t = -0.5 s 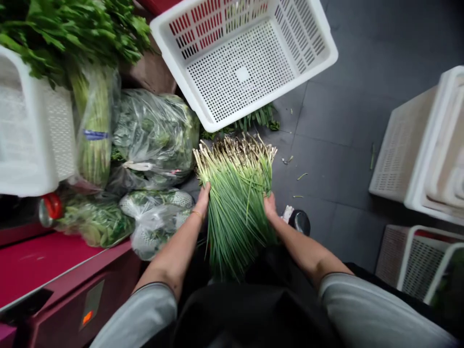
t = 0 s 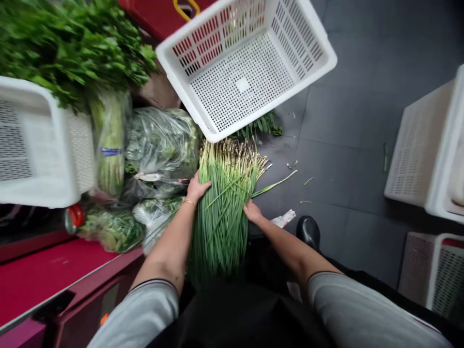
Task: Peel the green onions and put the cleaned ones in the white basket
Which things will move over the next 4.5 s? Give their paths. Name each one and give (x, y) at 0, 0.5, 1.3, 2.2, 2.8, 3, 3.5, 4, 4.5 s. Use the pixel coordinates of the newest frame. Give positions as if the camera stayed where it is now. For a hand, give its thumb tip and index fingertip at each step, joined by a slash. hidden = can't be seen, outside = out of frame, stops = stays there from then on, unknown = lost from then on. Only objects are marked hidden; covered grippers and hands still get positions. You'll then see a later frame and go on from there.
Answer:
handful of unpeeled green onions: hidden hidden hidden (235, 282) (269, 325) outside hidden outside hidden
left hand: (210, 181)/(200, 169) (183, 194)/(186, 186) (216, 179)/(201, 170) (225, 292)/(226, 269) (208, 231)/(209, 229) (191, 208)/(191, 203) (229, 167)/(228, 165) outside outside
right hand: (242, 202)/(244, 202) (249, 213)/(253, 207) (275, 311)/(268, 287) (224, 347)/(214, 279) (260, 327)/(265, 292) outside outside unknown

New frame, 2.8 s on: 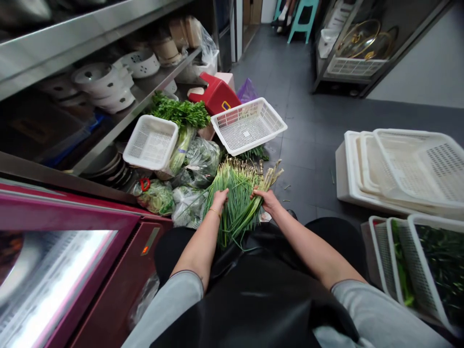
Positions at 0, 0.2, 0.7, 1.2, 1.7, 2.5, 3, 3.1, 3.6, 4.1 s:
handful of unpeeled green onions: (258, 198) (284, 191) (313, 173) (292, 184) (331, 225) (281, 205) (286, 209) (276, 211) (297, 215) hidden
bunch of peeled green onions: hidden hidden hidden (263, 183) (241, 198) (252, 218) (250, 195) (248, 192) (250, 207) (225, 191)
left hand: (228, 188)/(227, 192) (218, 180)/(217, 180) (238, 169)/(237, 167) (271, 182)/(268, 180) (237, 201)/(239, 197) (264, 201)/(270, 209) (254, 177)/(256, 181) (253, 177)/(255, 179) (258, 192)/(261, 199) (232, 188)/(232, 194)
right hand: (255, 191)/(256, 188) (280, 177)/(283, 177) (309, 164)/(308, 163) (283, 175)/(282, 170) (320, 217)/(321, 215) (260, 198)/(267, 197) (268, 200)/(270, 198) (259, 209)/(262, 206) (283, 223)/(275, 215) unknown

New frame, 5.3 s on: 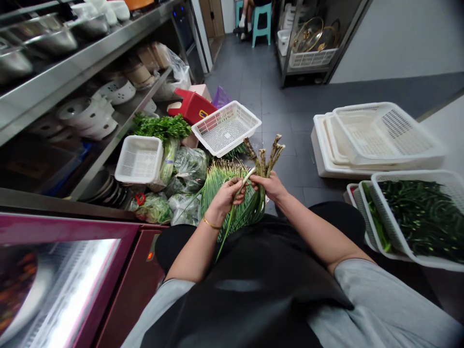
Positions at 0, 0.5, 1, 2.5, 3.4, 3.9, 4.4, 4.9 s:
handful of unpeeled green onions: (262, 184) (258, 183) (262, 180) (271, 180) (277, 175) (263, 181) (263, 179) (274, 173)
bunch of peeled green onions: (236, 195) (237, 198) (241, 185) (236, 180) (240, 181) (232, 179) (237, 181) (236, 186)
left hand: (246, 184)/(246, 185) (247, 184)/(246, 187) (254, 187)/(248, 180) (252, 180)/(248, 178) (251, 176)/(251, 179) (245, 171)/(243, 172) (251, 176)/(247, 177) (250, 188)/(245, 186)
right hand: (249, 176)/(252, 179) (244, 179)/(247, 180) (251, 174)/(252, 171) (251, 179)/(256, 179) (264, 165)/(267, 169) (247, 179)/(251, 180) (247, 172)/(251, 173) (259, 167)/(261, 164)

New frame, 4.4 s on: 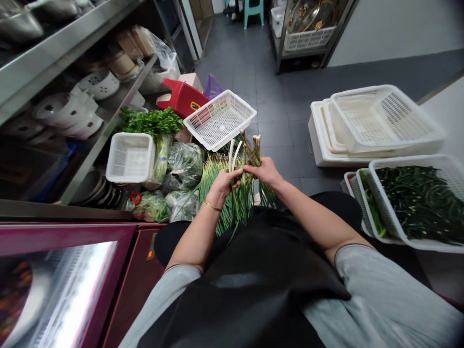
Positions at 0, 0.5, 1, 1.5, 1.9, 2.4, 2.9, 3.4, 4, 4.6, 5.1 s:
handful of unpeeled green onions: (259, 173) (270, 166) (282, 168) (286, 163) (273, 170) (285, 163) (300, 163) (287, 160) (331, 148) (269, 168) (288, 163)
bunch of peeled green onions: (232, 177) (231, 182) (231, 188) (237, 182) (238, 173) (250, 160) (264, 158) (251, 162) (212, 178) (236, 178) (215, 177)
left hand: (246, 171)/(243, 172) (245, 184)/(241, 182) (246, 192)/(242, 190) (248, 177)/(245, 181) (254, 174)/(252, 171) (269, 161)/(265, 162) (284, 163)/(278, 162) (267, 164)/(263, 165) (228, 183)/(224, 185) (245, 185)/(245, 184) (226, 169)/(225, 177)
right hand: (242, 167)/(247, 168) (254, 161)/(256, 157) (272, 159)/(271, 152) (273, 150)/(277, 154) (258, 162)/(258, 162) (267, 158)/(269, 155) (287, 156)/(282, 151) (271, 156)/(276, 159) (307, 136)/(309, 138) (256, 163)/(260, 165) (268, 157)/(274, 154)

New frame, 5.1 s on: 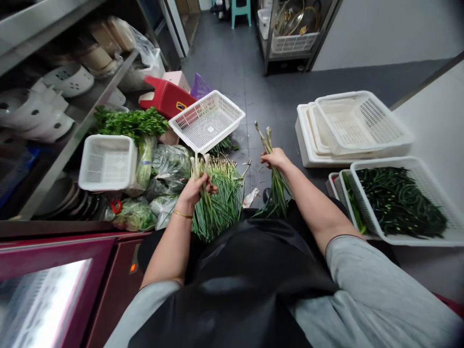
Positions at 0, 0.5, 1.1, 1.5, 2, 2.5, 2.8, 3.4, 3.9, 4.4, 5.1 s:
handful of unpeeled green onions: (276, 166) (249, 175) (262, 169) (254, 175) (252, 175) (270, 172) (301, 160) (253, 180) (258, 181) (254, 185) (260, 184)
bunch of peeled green onions: (202, 184) (227, 180) (211, 183) (212, 182) (221, 185) (218, 189) (206, 192) (220, 186) stops
left hand: (213, 176)/(212, 183) (245, 177)/(240, 176) (229, 176)/(229, 175) (232, 176)/(230, 173) (233, 183)/(238, 184) (225, 186)/(227, 189) (217, 192)/(216, 192) (236, 186)/(231, 183) (236, 188)/(231, 184) (235, 190)/(233, 186) (233, 189)/(231, 190)
right hand: (257, 161)/(262, 158) (239, 168)/(239, 161) (245, 157)/(247, 157) (234, 167)/(241, 170) (236, 176)/(241, 175) (253, 167)/(258, 169) (294, 131)/(293, 140) (237, 178)/(242, 179) (239, 180)/(245, 181) (237, 189)/(245, 190) (248, 186)/(256, 187)

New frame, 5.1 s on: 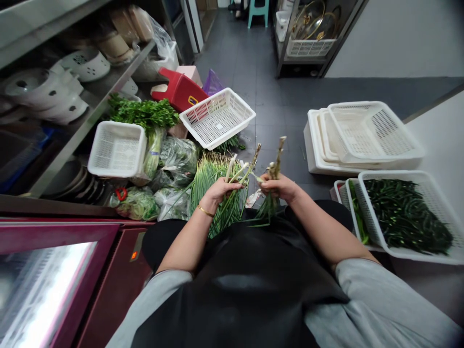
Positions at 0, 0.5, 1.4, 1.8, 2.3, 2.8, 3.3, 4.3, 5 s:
handful of unpeeled green onions: (273, 184) (320, 168) (273, 175) (272, 176) (272, 178) (291, 184) (277, 180) (283, 170) (280, 176)
bunch of peeled green onions: (229, 183) (220, 185) (239, 182) (239, 183) (235, 178) (225, 176) (231, 180) (229, 183) (223, 182)
left hand: (243, 186)/(240, 187) (234, 187)/(232, 188) (253, 185)/(251, 185) (256, 184)/(252, 181) (251, 176)/(248, 179) (239, 179)/(235, 180) (243, 186)/(238, 189) (240, 188)/(235, 192) (231, 185)/(226, 188)
right hand: (261, 184)/(267, 186) (309, 152)/(315, 158) (261, 169)/(260, 174) (253, 172)/(260, 179) (260, 175)/(265, 180) (283, 173)/(284, 177) (267, 173)/(267, 175) (272, 165)/(271, 163) (266, 175)/(265, 174)

